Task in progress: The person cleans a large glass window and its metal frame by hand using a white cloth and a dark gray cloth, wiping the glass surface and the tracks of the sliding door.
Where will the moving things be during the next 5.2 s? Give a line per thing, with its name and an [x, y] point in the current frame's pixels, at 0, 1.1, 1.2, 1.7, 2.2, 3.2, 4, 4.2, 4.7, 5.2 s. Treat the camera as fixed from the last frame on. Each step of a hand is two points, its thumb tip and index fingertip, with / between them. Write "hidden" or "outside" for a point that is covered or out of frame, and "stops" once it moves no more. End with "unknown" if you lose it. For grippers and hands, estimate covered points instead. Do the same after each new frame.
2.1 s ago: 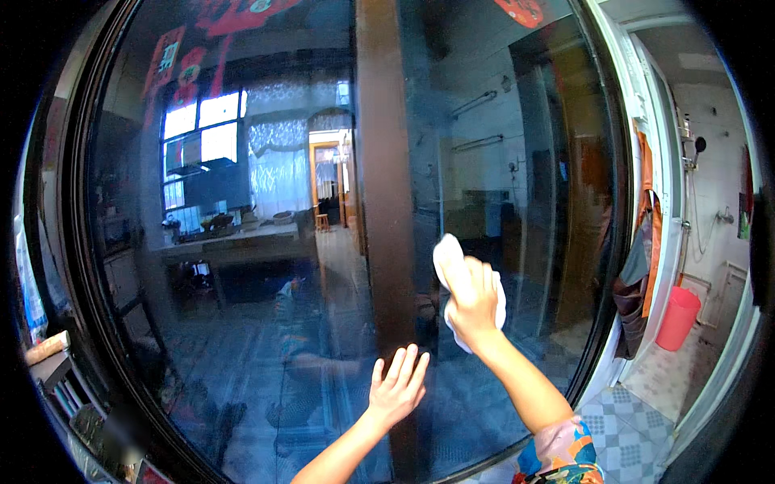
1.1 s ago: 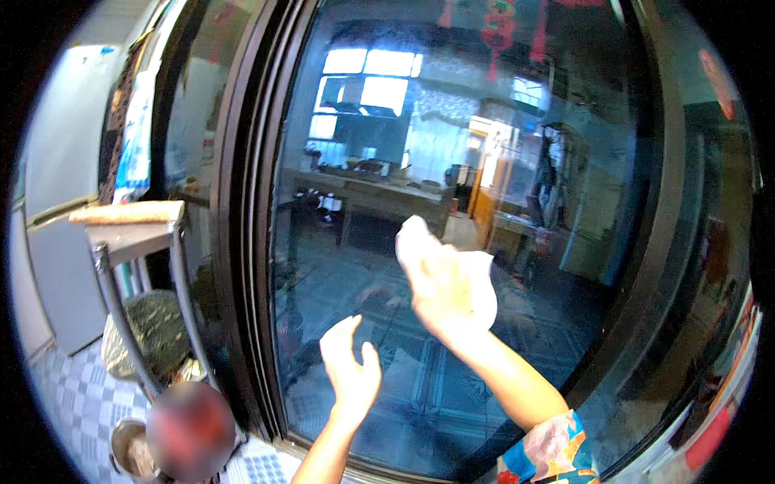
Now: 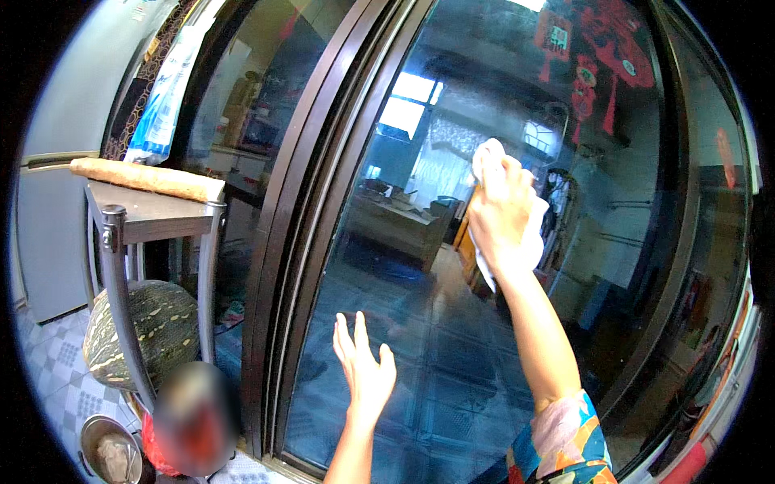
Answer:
white cloth: [509, 212] [376, 325] [361, 369] [334, 321] [330, 404] [327, 454] [407, 477] [400, 483] [325, 465] [268, 396]
left hand: [381, 349]/[358, 314] [248, 381]/[238, 368] [236, 383]/[228, 370] [234, 386]/[223, 372] [221, 384]/[211, 372] [216, 388]/[207, 376] [209, 383]/[202, 374] [216, 384]/[209, 376] [207, 382]/[200, 374] [191, 379]/[185, 369]
right hand: [490, 190]/[487, 157] [344, 326]/[330, 299] [333, 377]/[317, 356] [315, 330]/[309, 297] [303, 409]/[295, 391] [307, 460]/[305, 452] [391, 483]/[380, 476] outside [335, 469]/[318, 453] [254, 404]/[245, 386]

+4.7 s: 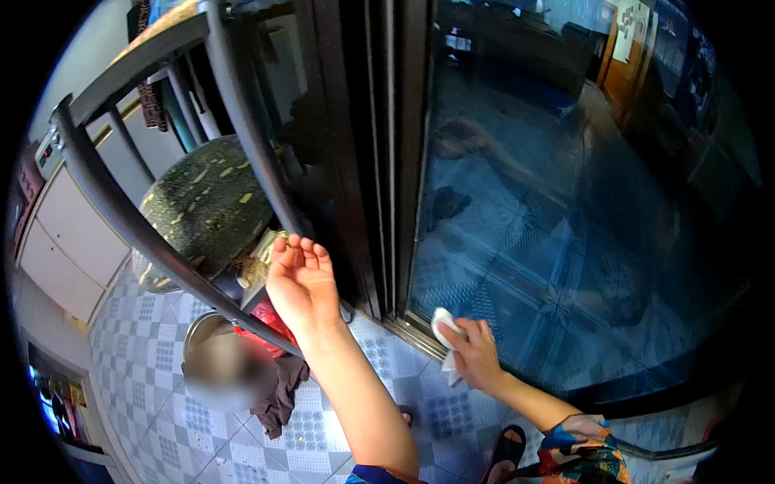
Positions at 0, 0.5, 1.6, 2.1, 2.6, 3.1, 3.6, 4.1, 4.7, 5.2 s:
white cloth: [448, 341] [385, 247] [316, 17] [363, 139] [404, 78] outside [441, 22] [422, 119] [469, 142] [460, 137]
left hand: [285, 246]/[277, 238] [259, 249]/[253, 237] [117, 197]/[125, 172] outside outside outside [315, 93]/[284, 58] [360, 242]/[333, 206] [375, 240]/[348, 205] [387, 235]/[357, 202]
right hand: [459, 346]/[441, 325] [366, 260]/[353, 238] outside [378, 131]/[397, 63] [341, 35]/outside outside [386, 14]/outside [402, 106]/[388, 71] [437, 128]/[408, 98] [434, 119]/[411, 93]

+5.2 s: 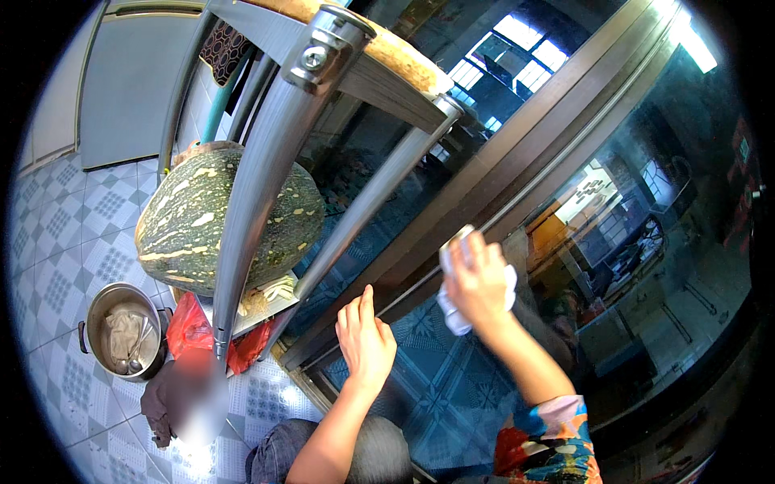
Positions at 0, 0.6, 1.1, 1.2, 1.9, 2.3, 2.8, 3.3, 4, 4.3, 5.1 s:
white cloth: [470, 288] [518, 260] [484, 278] [484, 275] [473, 221] [451, 242] [397, 302] [401, 323] [492, 254] [475, 252] [428, 315]
left hand: [377, 321]/[368, 287] [373, 317]/[367, 287] [412, 305]/[420, 284] [446, 288]/[452, 267] [478, 211]/[476, 191] [479, 200]/[485, 180] [412, 259]/[413, 241] [411, 306]/[408, 280] [431, 322]/[446, 285] [426, 324]/[440, 285] [335, 308]/[340, 268]
right hand: [458, 266]/[459, 245] [517, 216]/[514, 198] [509, 243]/[519, 230] [502, 248]/[517, 234] [435, 266]/[495, 227] [442, 276]/[472, 243] [423, 309]/[436, 288] [404, 321]/[415, 292] [528, 220]/[537, 199] [518, 210]/[525, 190] [457, 285]/[459, 267]

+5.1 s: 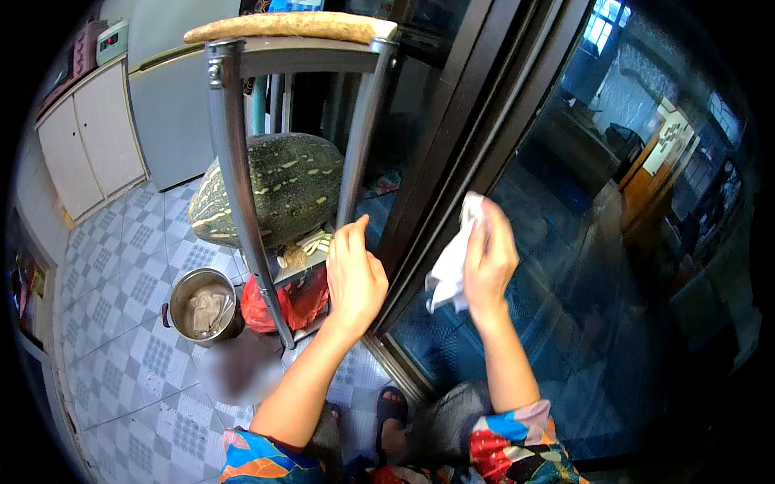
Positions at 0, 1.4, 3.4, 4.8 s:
white cloth: [454, 257] [400, 266] [396, 301] [522, 66]
left hand: [364, 255]/[362, 217] [354, 263]/[361, 232] [365, 262]/[367, 233] [416, 278]/[418, 247]
right hand: [483, 222]/[483, 204] [401, 249]/[407, 234] [403, 278]/[423, 254] [513, 29]/[491, 8]

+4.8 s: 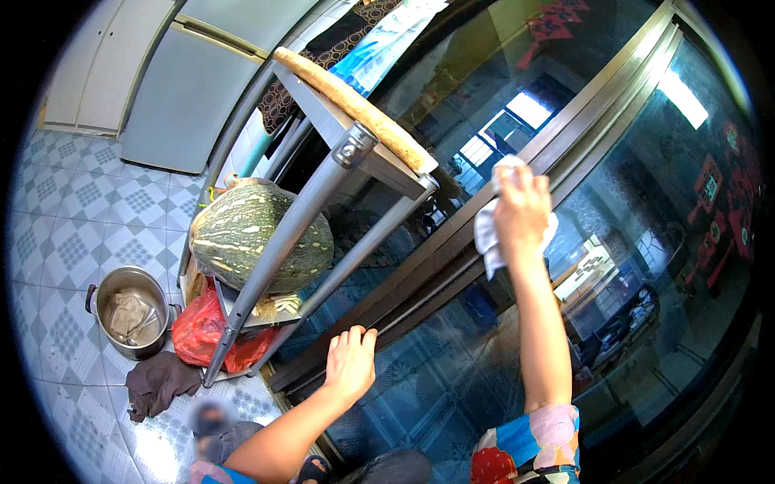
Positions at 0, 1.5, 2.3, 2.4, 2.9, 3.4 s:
white cloth: [503, 224] [403, 312] [285, 405] [274, 377] [242, 385] [251, 384]
gray metal shelf rack: [297, 224] [297, 224] [297, 246] [293, 248] [256, 242] [262, 237]
left hand: [366, 354]/[374, 330] [309, 362]/[307, 344] [254, 372]/[249, 369] [243, 373]/[233, 371] [215, 342]/[204, 319] [202, 335]/[204, 317]
right hand: [508, 196]/[502, 176] [371, 312]/[376, 293] [295, 392]/[288, 379] [297, 373]/[300, 354] [252, 379]/[267, 361] [259, 371]/[276, 353]

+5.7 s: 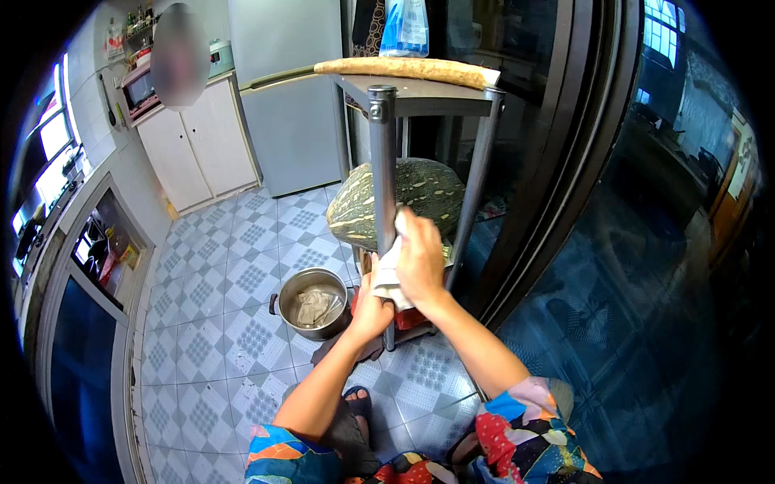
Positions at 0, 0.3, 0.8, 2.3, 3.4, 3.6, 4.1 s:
white cloth: [391, 269] [381, 210] [395, 270] [451, 380] [722, 366] [693, 350] hidden
left hand: [386, 300]/[375, 257] [377, 297]/[377, 261] [349, 300]/[354, 283] [426, 356]/[420, 327] [585, 354]/[598, 339] [603, 354]/[618, 330] [701, 273]/[714, 227]
right hand: [405, 239]/[405, 208] [385, 216]/[368, 188] [402, 285]/[383, 261] [462, 351]/[456, 333] [703, 362]/[725, 349] [669, 359]/[687, 334] unknown

